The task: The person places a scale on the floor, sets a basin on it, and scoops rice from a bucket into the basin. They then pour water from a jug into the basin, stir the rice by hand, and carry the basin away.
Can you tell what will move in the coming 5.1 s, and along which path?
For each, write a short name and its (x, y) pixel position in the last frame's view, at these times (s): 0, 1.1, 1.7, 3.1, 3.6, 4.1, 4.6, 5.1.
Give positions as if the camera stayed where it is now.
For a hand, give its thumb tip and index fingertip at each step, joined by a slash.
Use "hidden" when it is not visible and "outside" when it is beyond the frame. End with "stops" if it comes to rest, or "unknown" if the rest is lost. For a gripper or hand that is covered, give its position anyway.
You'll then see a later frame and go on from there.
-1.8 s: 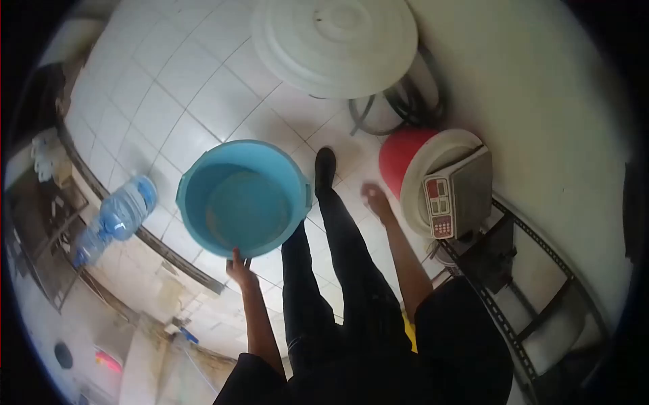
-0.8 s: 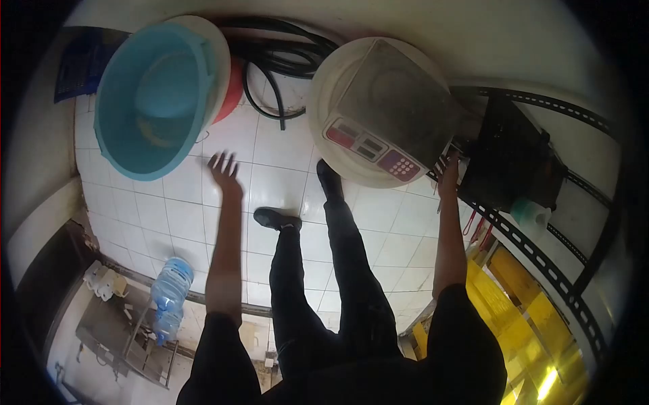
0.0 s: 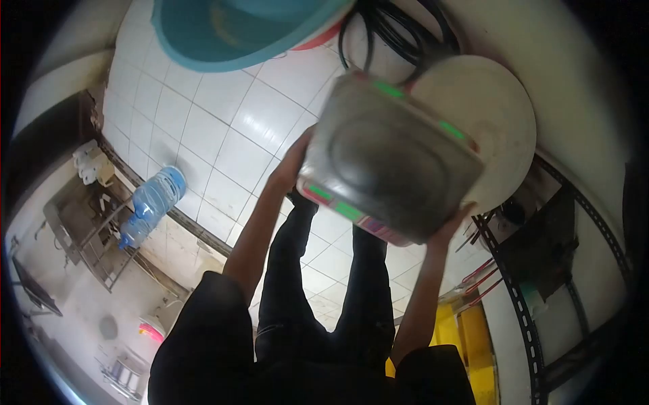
light blue plastic basin: (243, 25) (243, 25) (243, 25) (225, 92) (233, 148) (253, 138) (254, 131) (254, 131)
digital scale with steel platform: (387, 160) (282, 152) stops
round white bucket lid: (477, 130) (477, 130) (467, 137) (484, 158) (478, 158) (459, 143) (457, 147) (496, 165)
left hand: (313, 129)/(327, 126) (239, 180)/(242, 180) (284, 178)/(297, 183) (209, 134)/(211, 119) (241, 188)/(243, 181) (254, 175)/(257, 169) (258, 184)/(269, 184) (338, 243)/(341, 228)
right hand: (475, 203)/(453, 183) (299, 113)/(311, 110) (430, 187)/(421, 178) (466, 228)/(456, 212) (459, 227)/(451, 202) (433, 209)/(437, 187) (426, 201)/(434, 180) (461, 217)/(477, 209)

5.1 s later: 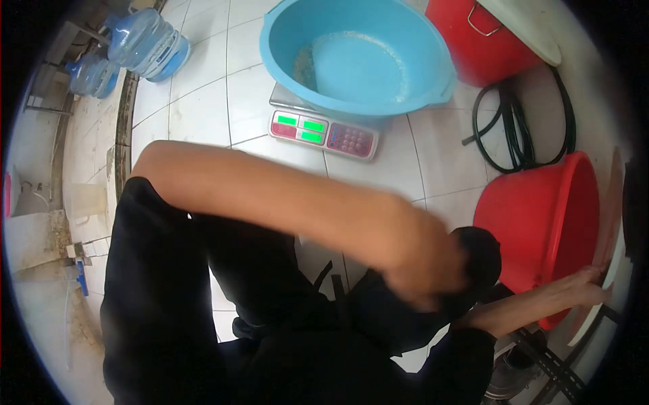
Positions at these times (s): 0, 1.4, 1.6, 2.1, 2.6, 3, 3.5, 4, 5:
round white bucket lid: (616, 248) (540, 64) (541, 57) (561, 78) stops
translucent plastic scoop cup: hidden hidden hidden hidden hidden hidden hidden (527, 244) (581, 213)
left hand: (431, 309)/(441, 278) (345, 162)/(362, 147) (344, 171)/(358, 146) (370, 223)/(376, 206) (418, 226)/(418, 209) (419, 229)/(419, 210) (429, 206)/(429, 184) (420, 201)/(419, 178) (419, 189)/(420, 169)

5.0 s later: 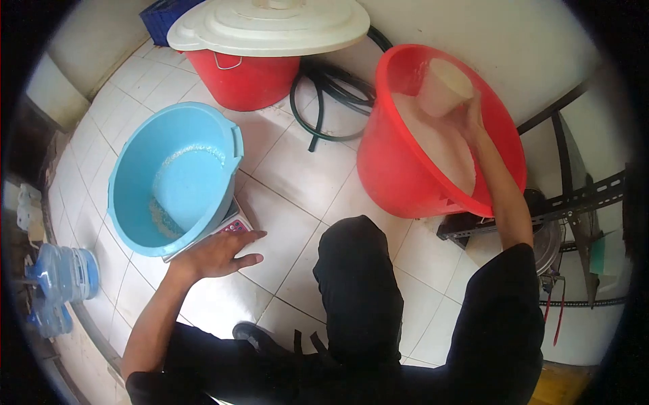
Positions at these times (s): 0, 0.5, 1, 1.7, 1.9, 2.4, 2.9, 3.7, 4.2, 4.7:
translucent plastic scoop cup: (444, 87) (460, 75) (279, 19) (170, 169) (151, 148) (416, 35) (418, 113) (422, 109) (469, 97) (370, 20)
left hand: (262, 258)/(260, 236) (262, 278)/(266, 251) (289, 358)/(286, 341) (278, 357)/(277, 343) (280, 352)/(279, 338) (288, 340)/(292, 319) (290, 302)/(291, 280) (281, 296)/(284, 285) (267, 293)/(289, 282) (267, 299)/(292, 285)
right hand: (470, 87)/(446, 88) (491, 71)/(471, 78) outside/(306, 19) (169, 172)/(152, 143) (169, 157)/(138, 139) (445, 35)/(438, 35) (416, 126)/(428, 104) (447, 97)/(426, 95) (500, 95)/(479, 100) outside/(393, 19)

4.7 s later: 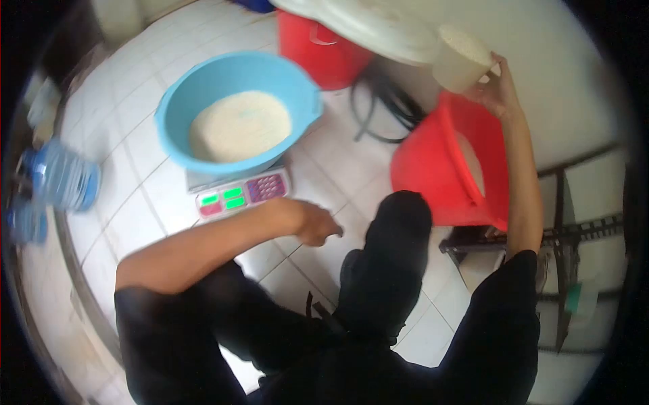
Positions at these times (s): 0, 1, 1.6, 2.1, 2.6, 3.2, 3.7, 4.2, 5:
translucent plastic scoop cup: (461, 59) (417, 33) (445, 117) (453, 157) (498, 128) (365, 57) (265, 66) (498, 117) (441, 157)
left hand: (318, 239)/(338, 234) (321, 268)/(324, 259) (334, 243)/(327, 231) (336, 234)/(325, 220) (334, 241)/(328, 224) (325, 253)/(327, 226) (319, 254)/(320, 231) (332, 245)/(327, 228) (332, 227)/(321, 213)
right hand: (493, 52)/(473, 64) (432, 44)/(450, 30) (462, 193)/(471, 183) (463, 157)/(449, 161) (521, 137)/(499, 136) (403, 38)/(398, 48) (272, 87)/(267, 46) (506, 121)/(518, 122) (448, 150)/(440, 156)

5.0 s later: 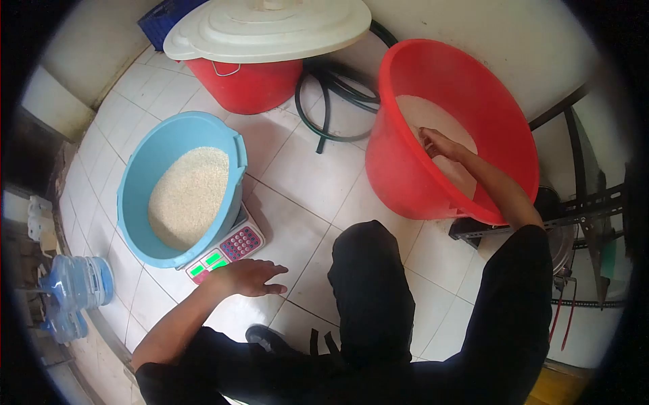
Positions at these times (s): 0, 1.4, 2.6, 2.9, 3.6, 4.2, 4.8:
translucent plastic scoop cup: (417, 141) (174, 152) hidden hidden (459, 84) (442, 30) (177, 182)
left hand: (288, 291)/(283, 269) (277, 336)/(280, 311) (294, 301)/(294, 279) (291, 289)/(290, 269) (284, 301)/(283, 278) (283, 326)/(286, 292) (278, 332)/(281, 301)
right hand: (421, 132)/(416, 138) (172, 133)/(185, 85) (429, 163)/(439, 150) (423, 150)/(424, 152) (494, 86)/(469, 92) (488, 21)/(460, 38) (182, 196)/(163, 153)

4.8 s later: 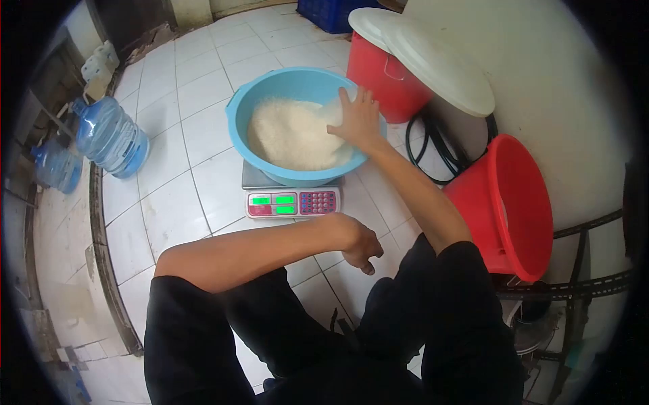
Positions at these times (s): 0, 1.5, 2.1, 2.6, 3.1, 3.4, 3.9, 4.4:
translucent plastic scoop cup: (338, 116) (480, 201) (531, 190) (489, 106) (329, 112) (420, 73) (479, 156) (500, 201)
left hand: (372, 274)/(374, 254) (386, 260)/(383, 241) (381, 270)/(383, 247) (379, 283)/(385, 259) (370, 285)/(375, 261) (370, 285)/(369, 268) (372, 284)/(369, 275) (375, 281)/(375, 264)
right hand: (331, 129)/(345, 89) (487, 199)/(476, 209) (551, 202)/(537, 199) (517, 108)/(499, 112) (326, 137)/(323, 99) (428, 88)/(456, 57) (495, 215)/(498, 206) (517, 202)/(503, 206)

